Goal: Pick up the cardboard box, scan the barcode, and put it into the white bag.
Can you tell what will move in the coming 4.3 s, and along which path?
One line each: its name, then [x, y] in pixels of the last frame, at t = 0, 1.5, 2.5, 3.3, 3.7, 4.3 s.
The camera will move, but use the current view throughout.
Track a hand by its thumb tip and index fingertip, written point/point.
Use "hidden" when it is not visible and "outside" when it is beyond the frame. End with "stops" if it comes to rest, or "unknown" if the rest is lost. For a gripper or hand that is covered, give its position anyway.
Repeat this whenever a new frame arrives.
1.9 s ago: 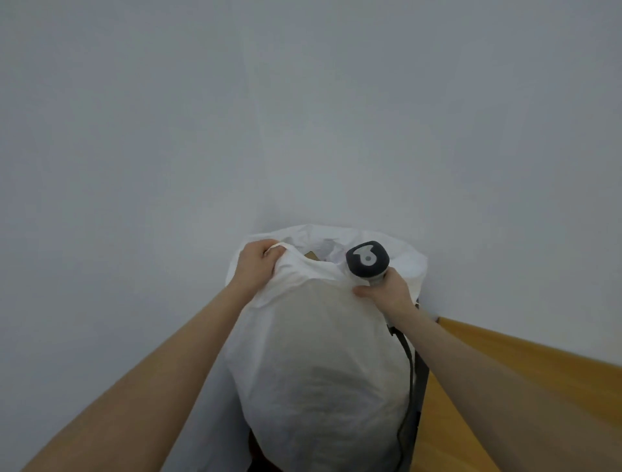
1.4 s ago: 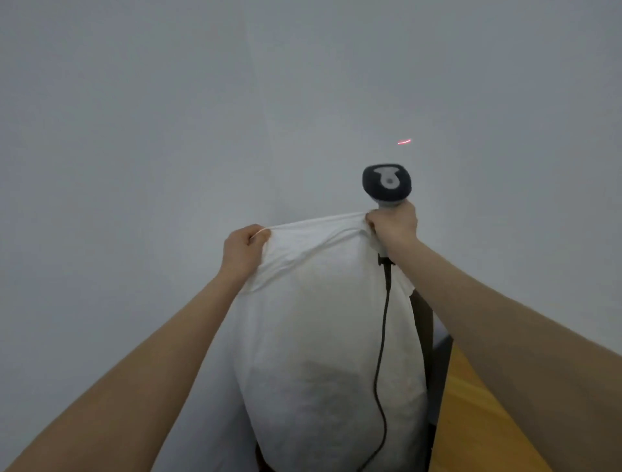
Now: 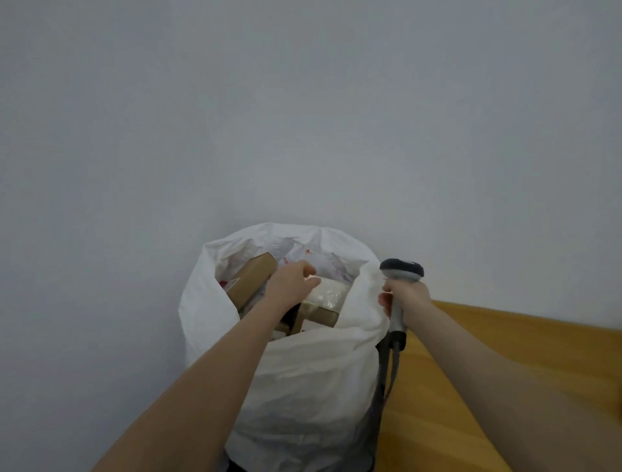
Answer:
handheld barcode scanner: [400, 284] outside outside outside outside outside
left hand: [318, 277]/[314, 272] outside outside outside outside outside
right hand: [383, 292]/[385, 294] outside outside outside outside outside

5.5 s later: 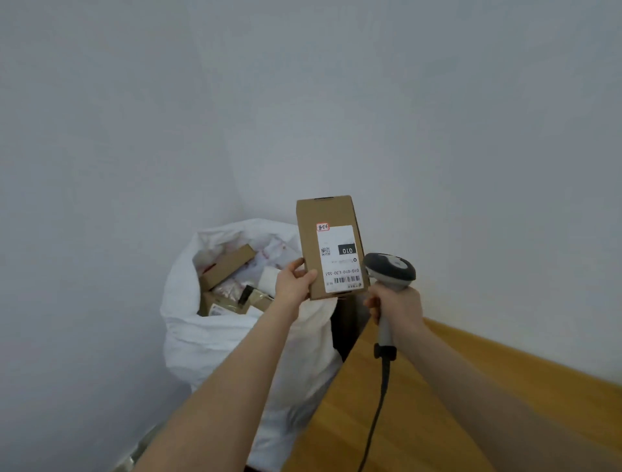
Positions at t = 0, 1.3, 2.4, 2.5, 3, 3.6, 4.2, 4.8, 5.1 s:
handheld barcode scanner: [390, 282] [391, 300] outside outside outside outside outside outside outside
long flat cardboard box with white label: [332, 247] [266, 254] hidden hidden hidden [276, 259] stops
small cardboard box with tape on one end: hidden hidden outside outside outside outside [581, 367] [566, 371] [567, 371]
left hand: [313, 273]/[302, 261] [293, 264]/[287, 251] outside/[584, 443] outside/[581, 443] [581, 399]/[566, 413] [561, 367]/[570, 364] [538, 361]/[516, 343] [524, 362]/[505, 341] [526, 363]/[505, 342]
right hand: [370, 291]/[368, 294] [371, 295]/[371, 301] outside outside outside outside outside outside outside

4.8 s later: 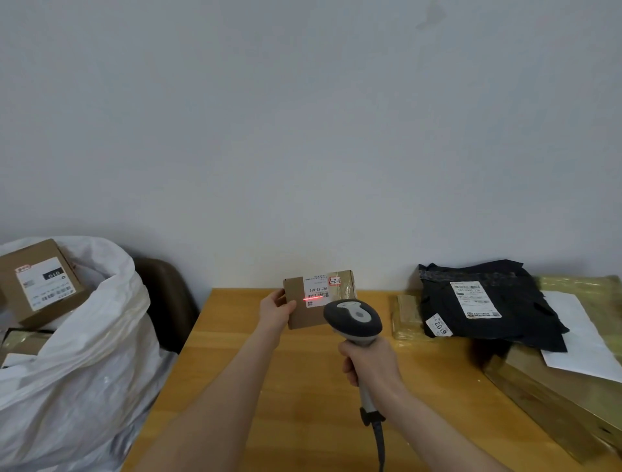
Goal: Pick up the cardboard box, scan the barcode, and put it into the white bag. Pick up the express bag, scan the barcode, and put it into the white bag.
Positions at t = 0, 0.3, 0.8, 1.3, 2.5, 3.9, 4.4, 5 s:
handheld barcode scanner: [356, 333] [358, 332] [344, 329] [203, 269] [179, 303] [526, 400] outside [571, 330]
small cardboard box with tape on one end: [320, 298] [320, 298] [304, 298] [153, 268] outside hidden hidden hidden
black plastic mailer with white label: [490, 304] [490, 304] [490, 304] [490, 304] [490, 304] [490, 304] [442, 301] [429, 302]
left hand: [293, 303]/[284, 290] [293, 303]/[284, 291] [278, 308]/[267, 295] [114, 284]/[104, 272] [131, 280]/[138, 261] [436, 369]/[433, 344] [537, 336]/[506, 306] [470, 313]/[451, 316]
right hand: [342, 352]/[342, 360] [344, 352]/[344, 359] [328, 351]/[330, 353] [180, 286]/[193, 280] [160, 300]/[159, 310] [492, 393]/[496, 401] [607, 356]/[611, 363] [549, 327]/[551, 332]

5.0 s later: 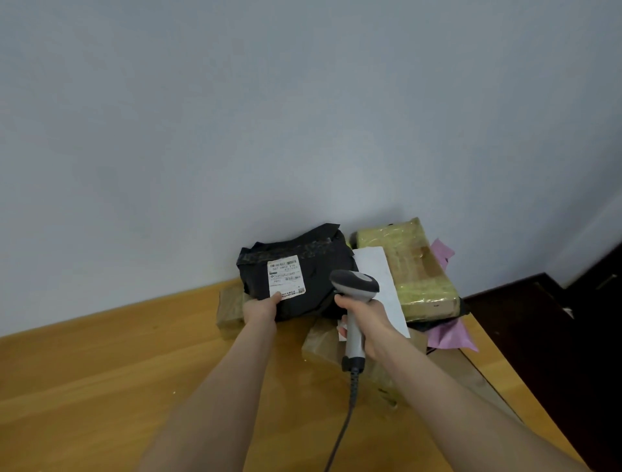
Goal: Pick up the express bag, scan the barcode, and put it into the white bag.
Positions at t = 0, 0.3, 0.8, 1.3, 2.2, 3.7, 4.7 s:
handheld barcode scanner: [355, 296] [346, 284] [215, 289] [136, 308] [97, 329] [19, 433] [26, 423]
black plastic mailer with white label: [294, 272] [285, 283] [237, 310] [232, 333] [212, 339] [189, 309] [176, 313]
left hand: [282, 295]/[269, 301] [245, 287]/[241, 288] [112, 345]/[133, 326] [45, 377]/[67, 333] [32, 360]/[64, 365] [6, 371]/[10, 368] outside
right hand: [333, 299]/[340, 302] [319, 288]/[327, 289] [179, 294]/[192, 294] [117, 332]/[112, 336] [51, 349]/[70, 347] outside outside

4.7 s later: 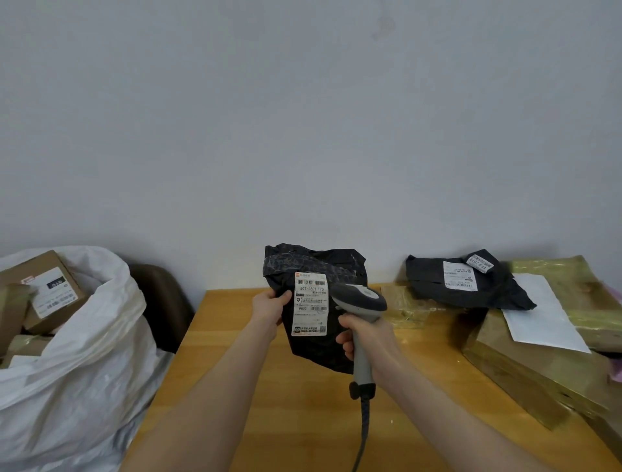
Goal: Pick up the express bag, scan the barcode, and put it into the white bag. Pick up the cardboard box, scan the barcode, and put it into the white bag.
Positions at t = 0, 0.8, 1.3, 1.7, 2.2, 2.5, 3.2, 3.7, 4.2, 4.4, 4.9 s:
handheld barcode scanner: [359, 313] [88, 263] [92, 275] [155, 284] [341, 313] [447, 317] [459, 308] [458, 307] [459, 322] [446, 321] [414, 316]
black plastic mailer with white label: [316, 305] [77, 260] [62, 302] [67, 287] stops
small box wrapped in yellowish tape: [408, 306] [408, 306] [408, 306] [408, 306] [408, 306] [408, 306] [405, 312] [394, 308] [391, 311] [377, 306] [356, 303]
left hand: [289, 294]/[288, 292] outside outside [88, 260]/[89, 243] [296, 287]/[299, 272] [392, 309]/[388, 292] [399, 319]/[387, 285] [391, 295]/[375, 304] [387, 313]/[364, 282] [338, 285]/[340, 299] [312, 313]/[323, 290]
right hand: [339, 323]/[338, 325] [68, 277]/[68, 282] [74, 285]/[74, 290] [139, 291]/[140, 294] [325, 316]/[322, 320] [429, 321]/[428, 322] [441, 310]/[440, 314] [438, 304]/[438, 308] [434, 309]/[435, 316] [416, 316]/[420, 319] [384, 320]/[396, 319]

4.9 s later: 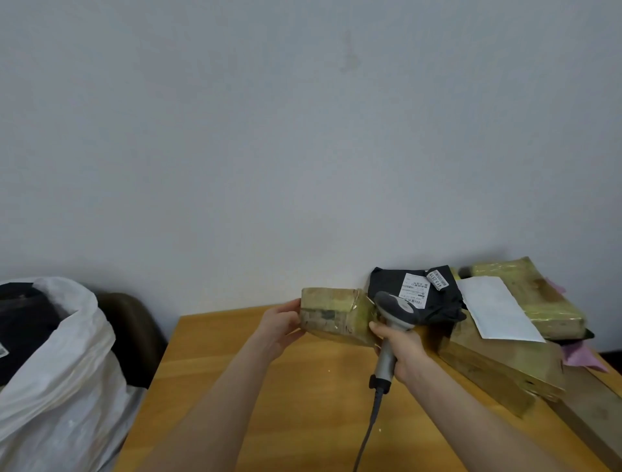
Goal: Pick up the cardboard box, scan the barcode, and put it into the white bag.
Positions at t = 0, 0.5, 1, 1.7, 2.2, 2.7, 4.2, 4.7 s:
handheld barcode scanner: [394, 321] [400, 320] [392, 328] [369, 352] [358, 351] [312, 338] [61, 315] [109, 324]
large white sack: [60, 384] [60, 384] [60, 384] [60, 384] [60, 384] [60, 384] [60, 384] outside
small box wrapped in yellowish tape: [338, 314] [343, 318] [335, 319] [321, 338] [314, 336] [271, 335] outside outside
left hand: [297, 327]/[306, 304] [313, 308]/[313, 306] [329, 334]/[313, 315] [316, 353]/[297, 328] [307, 350]/[289, 326] [265, 348]/[245, 330] outside outside
right hand: [366, 328]/[377, 326] [371, 329]/[382, 324] [366, 332]/[376, 335] [349, 369]/[350, 371] [340, 370]/[338, 370] [291, 355]/[290, 355] [34, 325]/[59, 322] [76, 342]/[94, 340]

